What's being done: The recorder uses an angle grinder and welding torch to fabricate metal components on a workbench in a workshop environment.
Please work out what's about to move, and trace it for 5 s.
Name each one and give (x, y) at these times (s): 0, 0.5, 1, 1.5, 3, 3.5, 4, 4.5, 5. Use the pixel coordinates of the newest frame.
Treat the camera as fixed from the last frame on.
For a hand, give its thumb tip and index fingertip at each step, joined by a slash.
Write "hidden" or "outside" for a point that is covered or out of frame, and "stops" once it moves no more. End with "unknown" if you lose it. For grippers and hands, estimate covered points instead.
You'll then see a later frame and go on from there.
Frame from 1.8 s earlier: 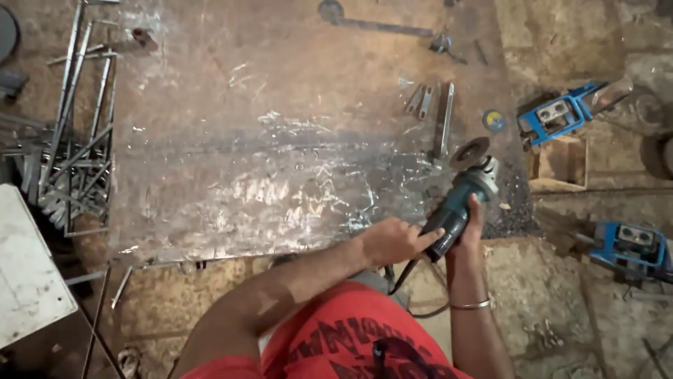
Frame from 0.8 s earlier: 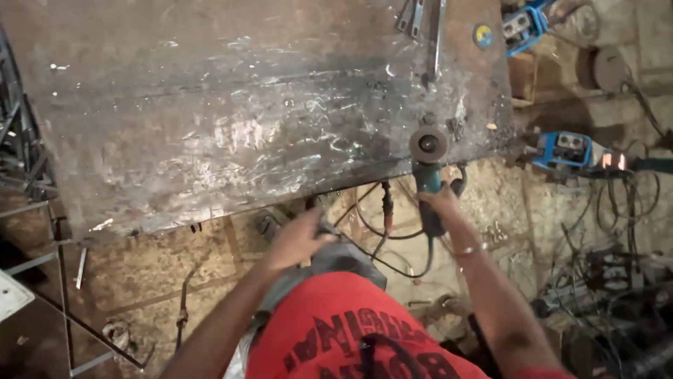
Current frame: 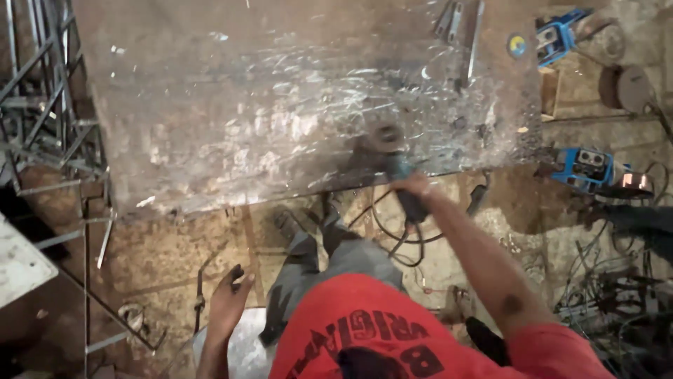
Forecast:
teal angle grinder: (400, 168) (351, 187) (207, 174) (328, 106) (343, 139) (300, 126) (295, 132) (287, 142) (290, 141)
left hand: (251, 276)/(237, 266) (263, 300)/(252, 293) (289, 350)/(277, 350) (241, 336)/(239, 339) unknown
right hand: (393, 185)/(402, 187) (354, 208)/(353, 193) (223, 198)/(230, 177) (319, 131)/(322, 134) (329, 159)/(342, 164) (316, 142)/(315, 134) (483, 79)/(474, 91) (389, 169)/(405, 159) (367, 193)/(380, 176)

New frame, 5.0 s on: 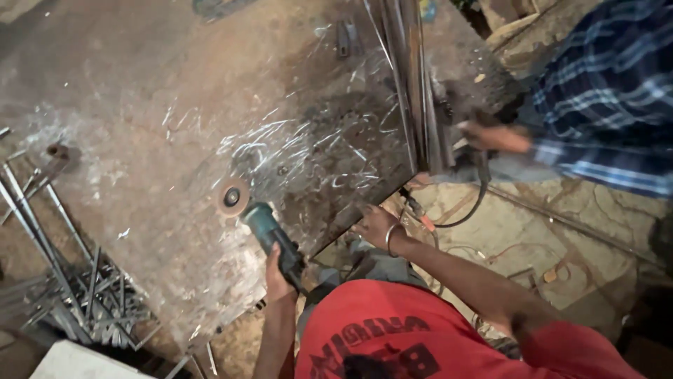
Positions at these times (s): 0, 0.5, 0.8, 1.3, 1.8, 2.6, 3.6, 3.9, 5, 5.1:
teal angle grinder: (263, 226) (267, 229) (284, 228) (199, 219) (257, 212) (324, 188) (303, 160) (295, 154) (299, 157) (299, 151)
left hand: (272, 247)/(289, 244) (279, 251)/(287, 242) (299, 258)/(303, 250) (219, 351)/(226, 338) (225, 321)/(237, 309) (327, 231)/(339, 231) (310, 159)/(314, 151) stops
right hand: (352, 228)/(358, 205) (299, 234)/(303, 238) (282, 236)/(288, 238) (200, 241)/(209, 236) (252, 225)/(262, 229) (327, 197)/(324, 197) (314, 163)/(309, 138) (308, 160)/(308, 140) (314, 159)/(309, 138) (313, 158)/(310, 137)

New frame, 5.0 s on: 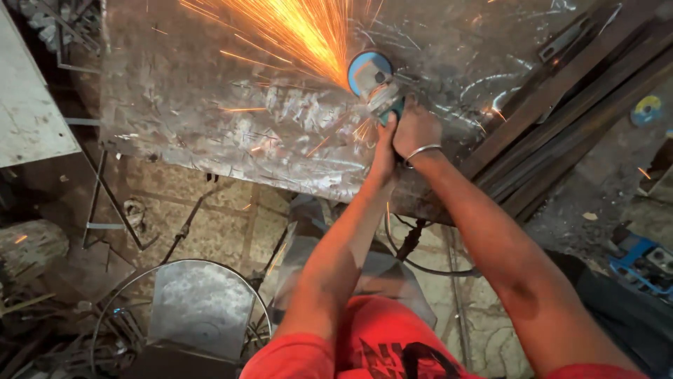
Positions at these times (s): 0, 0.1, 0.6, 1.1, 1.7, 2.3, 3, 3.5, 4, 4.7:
right hand: (394, 119)/(413, 96) (394, 118)/(415, 96) (393, 117)/(409, 97) (384, 123)/(412, 95) stops

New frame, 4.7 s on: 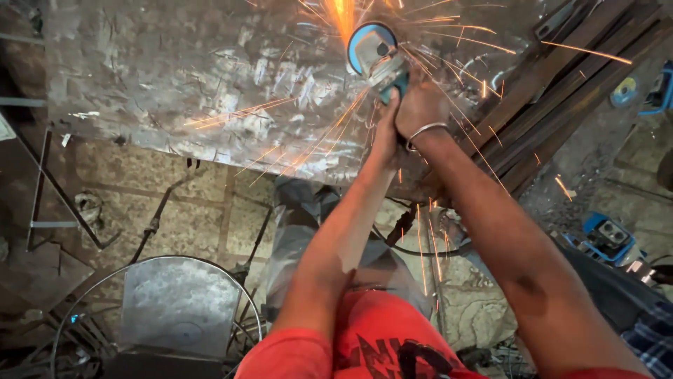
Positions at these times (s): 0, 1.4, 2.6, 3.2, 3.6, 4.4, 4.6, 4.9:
teal angle grinder: (389, 76) (392, 75) (398, 73) (397, 70) (398, 82) (398, 73) (395, 85) (372, 118)
left hand: (394, 92)/(414, 87) (396, 90)/(411, 83) (399, 93)/(422, 91) (398, 89)/(423, 86) (402, 92)/(420, 87) (397, 93)/(423, 93) (393, 98)/(417, 103) (375, 126)/(403, 138)
right hand: (390, 100)/(418, 70) (401, 90)/(421, 63) (400, 95)/(421, 67) (401, 92)/(420, 66) (404, 95)/(427, 67) (405, 93)/(426, 74) (398, 109)/(420, 85) (382, 135)/(392, 134)

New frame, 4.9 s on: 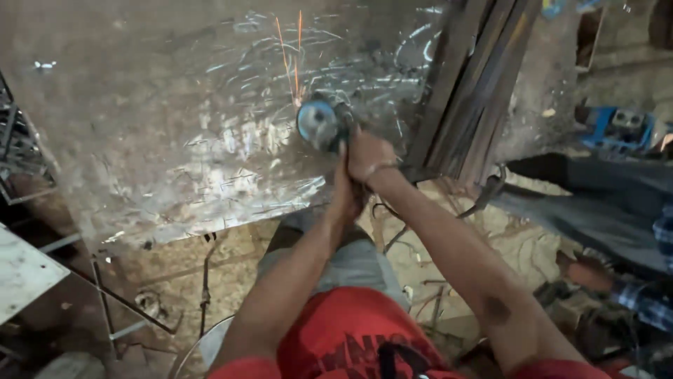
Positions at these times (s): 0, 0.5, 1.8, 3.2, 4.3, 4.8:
teal angle grinder: (336, 138) (403, 123) (314, 168) (225, 199) (290, 191) (198, 126)
left hand: (341, 145)/(370, 142) (408, 137)/(423, 142) (321, 184)/(339, 168) (233, 213)/(262, 191) (280, 256)/(291, 232) (233, 146)/(227, 152)
right hand: (352, 148)/(361, 142) (397, 145)/(426, 133) (319, 189)/(330, 166) (238, 209)/(249, 191) (282, 189)/(268, 180) (349, 207)/(348, 191)

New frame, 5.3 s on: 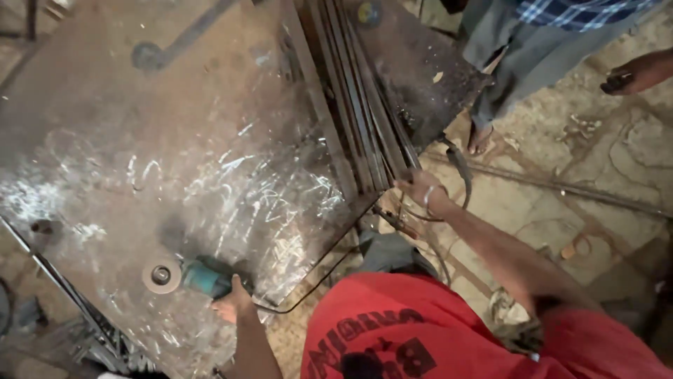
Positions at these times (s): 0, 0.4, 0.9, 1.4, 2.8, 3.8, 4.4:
teal angle grinder: (202, 279) (202, 282) (201, 286) (200, 278) (319, 140) (329, 137) (329, 137)
rusty angle iron bar: (319, 100) (319, 100) (331, 111) (320, 165) (240, 254) (254, 251) (258, 252)
left hand: (237, 274)/(216, 305) (240, 281)/(218, 308) (235, 295)/(223, 311) (227, 269)/(223, 280) (280, 253)/(262, 242) (213, 315)/(196, 306) (157, 277)/(129, 271)
right hand: (397, 183)/(404, 174) (346, 170)/(359, 160) (343, 147)/(347, 148) (388, 185)/(393, 164) (321, 166)/(331, 156) (303, 219)/(300, 197) (310, 232)/(302, 207)

